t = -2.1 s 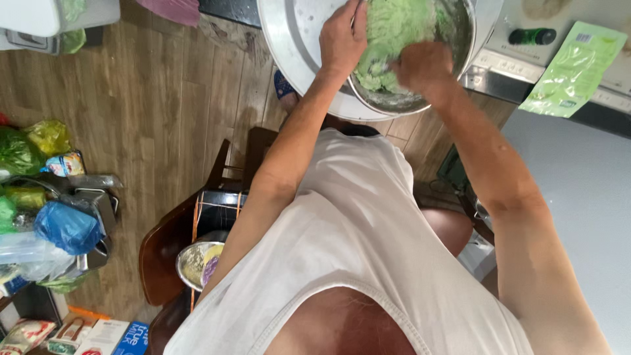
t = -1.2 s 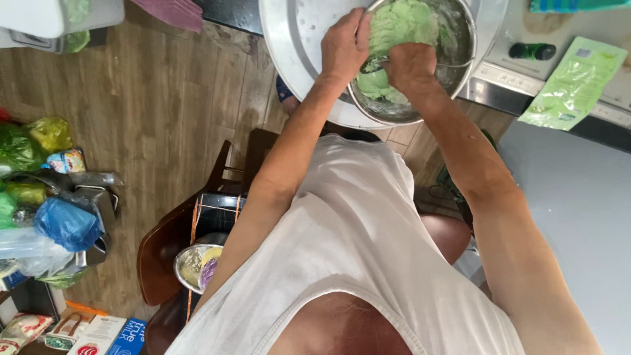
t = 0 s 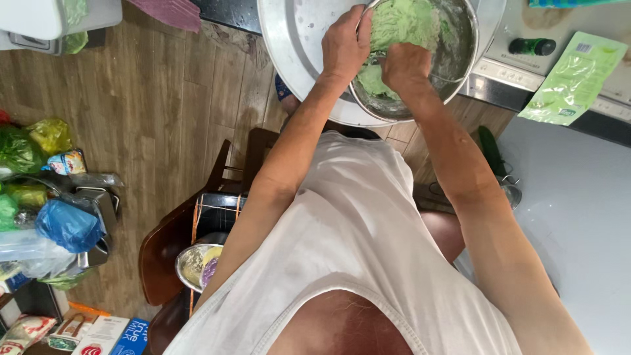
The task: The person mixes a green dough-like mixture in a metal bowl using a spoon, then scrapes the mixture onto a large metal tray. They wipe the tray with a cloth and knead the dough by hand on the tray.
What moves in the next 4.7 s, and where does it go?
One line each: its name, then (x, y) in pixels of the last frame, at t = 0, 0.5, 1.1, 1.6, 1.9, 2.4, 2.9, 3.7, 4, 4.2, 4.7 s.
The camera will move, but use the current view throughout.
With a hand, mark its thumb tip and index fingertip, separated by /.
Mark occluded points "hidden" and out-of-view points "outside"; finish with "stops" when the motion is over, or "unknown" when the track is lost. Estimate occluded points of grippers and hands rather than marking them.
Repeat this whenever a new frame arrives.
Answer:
metal mixing bowl: (414, 56) (413, 55) (413, 54) (413, 54) (412, 56) (412, 53) (406, 47) (401, 41) (399, 38) (397, 42) (398, 45)
metal spoon: (381, 58) (380, 58) (380, 55) (385, 55) (399, 34) (387, 80) (429, 49) (378, 47) (360, 46) (366, 46) (377, 52)
green dough: (397, 39) (395, 38) (395, 37) (395, 36) (390, 51) (393, 40) (385, 42) (363, 47) (384, 41) (380, 40) (379, 44)
left hand: (369, 15)/(366, 10) (368, 15)/(364, 9) (368, 14)/(365, 5) (367, 14)/(363, 13) (367, 15)/(367, 10) (365, 13)/(365, 8) (352, 55)/(344, 52) (349, 9)/outside (348, 6)/outside (348, 5)/outside (350, 6)/outside
right hand: (381, 62)/(395, 65) (385, 64)/(394, 67) (388, 63)/(394, 61) (394, 59)/(400, 60) (403, 39)/(416, 57) (394, 89)/(407, 74) (431, 66)/(436, 60) (385, 41)/(389, 26) (367, 76)/(380, 59) (376, 74)/(383, 58) (388, 60)/(387, 84)

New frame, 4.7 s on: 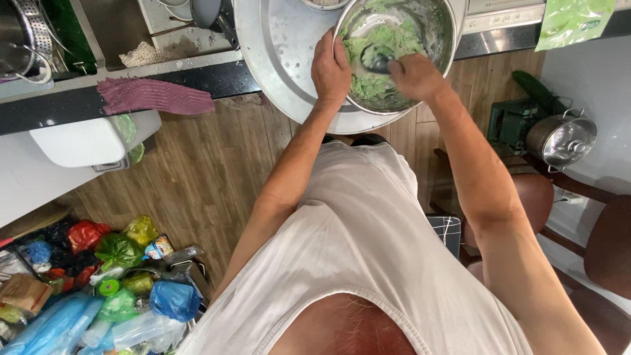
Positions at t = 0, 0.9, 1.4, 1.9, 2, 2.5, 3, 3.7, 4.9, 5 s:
metal spoon: (380, 62) (380, 48) (374, 56) (390, 33) (391, 60) (391, 37) (381, 32) (381, 22) (376, 36) (378, 30)
right hand: (393, 65)/(401, 86) (385, 50)/(402, 58) (380, 59)/(397, 67) (398, 35)/(417, 36) (397, 58)/(414, 59) (400, 37)/(414, 45) (387, 30)/(407, 29) (390, 22)/(405, 27) (384, 37)/(400, 36) (385, 35)/(398, 36)

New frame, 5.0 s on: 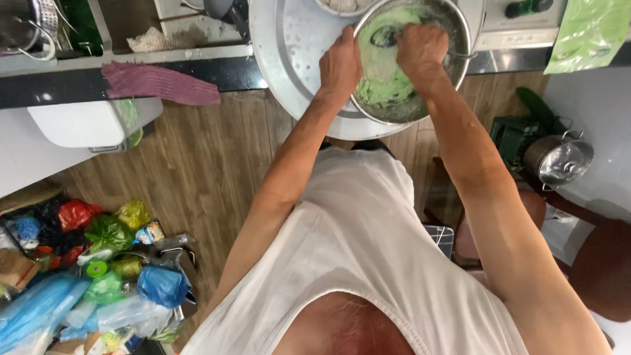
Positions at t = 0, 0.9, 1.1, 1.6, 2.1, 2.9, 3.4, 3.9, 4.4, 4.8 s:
metal mixing bowl: (410, 59) (405, 59) (408, 62) (403, 60) (405, 62) (406, 61) (406, 58) (401, 57) (399, 60) (397, 62)
metal spoon: (388, 36) (400, 72) (391, 59) (383, 77) (391, 56) (371, 64) (381, 66) (363, 47) (372, 76) (362, 50)
green dough: (383, 63) (386, 56) (384, 58) (387, 53) (383, 58) (387, 47) (384, 49) (381, 42) (382, 51) (375, 58)
left hand: (357, 42)/(352, 33) (353, 44)/(347, 35) (354, 47)/(348, 40) (351, 44)/(343, 33) (351, 44)/(345, 36) (350, 48)/(343, 38) (348, 31)/(348, 37) (345, 30)/(343, 45) (345, 28)/(348, 27) (346, 28)/(354, 30)
right hand: (396, 42)/(409, 43) (406, 68)/(423, 70) (397, 61)/(416, 68) (388, 79)/(406, 83) (396, 61)/(413, 71) (373, 61)/(385, 66) (391, 70)/(403, 77) (371, 46)/(383, 53) (380, 76)/(392, 79) (367, 49)/(381, 52)

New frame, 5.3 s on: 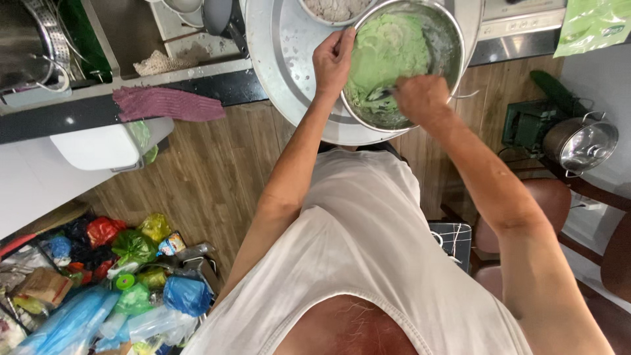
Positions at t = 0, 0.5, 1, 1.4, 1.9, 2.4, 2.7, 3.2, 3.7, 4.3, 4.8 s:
metal spoon: (385, 93) (366, 52) (369, 96) (367, 56) (366, 74) (390, 82) (375, 77) (391, 54) (375, 77) (394, 46) (408, 41)
green dough: (386, 55) (377, 63) (385, 56) (376, 67) (383, 56) (383, 60) (380, 60) (380, 69) (384, 56) (379, 60) (383, 51)
left hand: (351, 32)/(357, 34) (349, 31)/(351, 41) (350, 33)/(350, 27) (353, 32)/(354, 25) (352, 33)/(351, 34) (354, 32)/(351, 34) (352, 35)/(352, 30) (353, 34)/(349, 37) (351, 34)/(350, 35) (347, 34)/(346, 36) (345, 34)/(344, 38)
right hand: (393, 92)/(405, 91) (369, 57)/(383, 59) (374, 97)/(387, 96) (374, 60)/(385, 57) (372, 75)/(390, 77) (393, 83)/(414, 88) (380, 79)/(398, 75) (399, 56)/(413, 66) (391, 87)/(394, 86) (407, 64)/(409, 63) (412, 54)/(414, 53)

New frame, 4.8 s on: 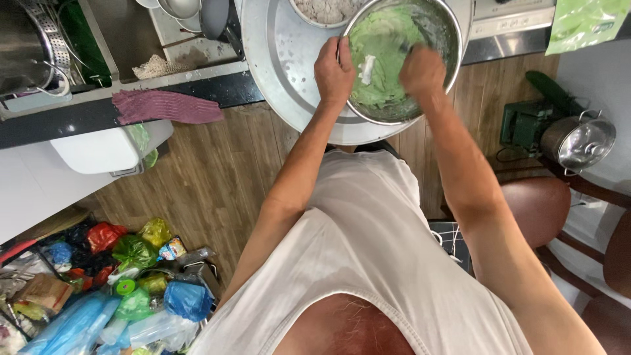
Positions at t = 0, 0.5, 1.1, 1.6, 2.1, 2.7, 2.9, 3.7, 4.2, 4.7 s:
metal spoon: (406, 47) (393, 69) (409, 11) (369, 75) (432, 36) (407, 12) (401, 25) (378, 74) (398, 61) (414, 17)
green dough: (383, 57) (387, 46) (384, 56) (389, 48) (388, 55) (386, 61) (379, 69) (399, 60) (387, 73) (394, 72)
left hand: (345, 40)/(344, 44) (342, 46)/(342, 44) (346, 55)/(343, 47) (340, 50)/(339, 46) (345, 51)/(344, 46) (348, 57)/(343, 46) (345, 55)/(342, 44) (343, 51)/(341, 40) (347, 49)/(343, 40) (350, 47)/(347, 38)
right hand: (411, 59)/(413, 59) (393, 80)/(399, 70) (411, 38)/(417, 27) (384, 94)/(386, 84) (429, 54)/(436, 46) (412, 38)/(415, 33) (391, 59)/(389, 43) (388, 91)/(399, 67) (409, 76)/(412, 75) (432, 37)/(438, 20)

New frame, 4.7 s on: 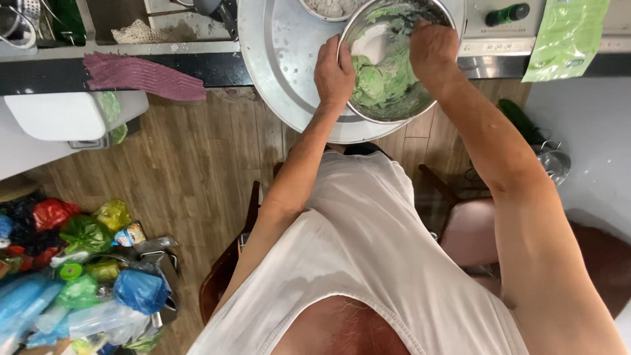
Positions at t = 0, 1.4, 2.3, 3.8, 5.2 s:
metal spoon: (406, 26) (404, 24) (404, 104) (383, 68) (433, 34)
green dough: (382, 77) (385, 79) (375, 80) (367, 65) (369, 68)
left hand: (344, 45)/(342, 36) (347, 42)/(344, 32) (344, 41)/(339, 30) (344, 42)/(344, 41) (343, 57)/(339, 58)
right hand: (421, 48)/(427, 33) (428, 38)/(432, 27) (407, 97)/(405, 101) (390, 89)/(391, 84) (446, 60)/(440, 58)

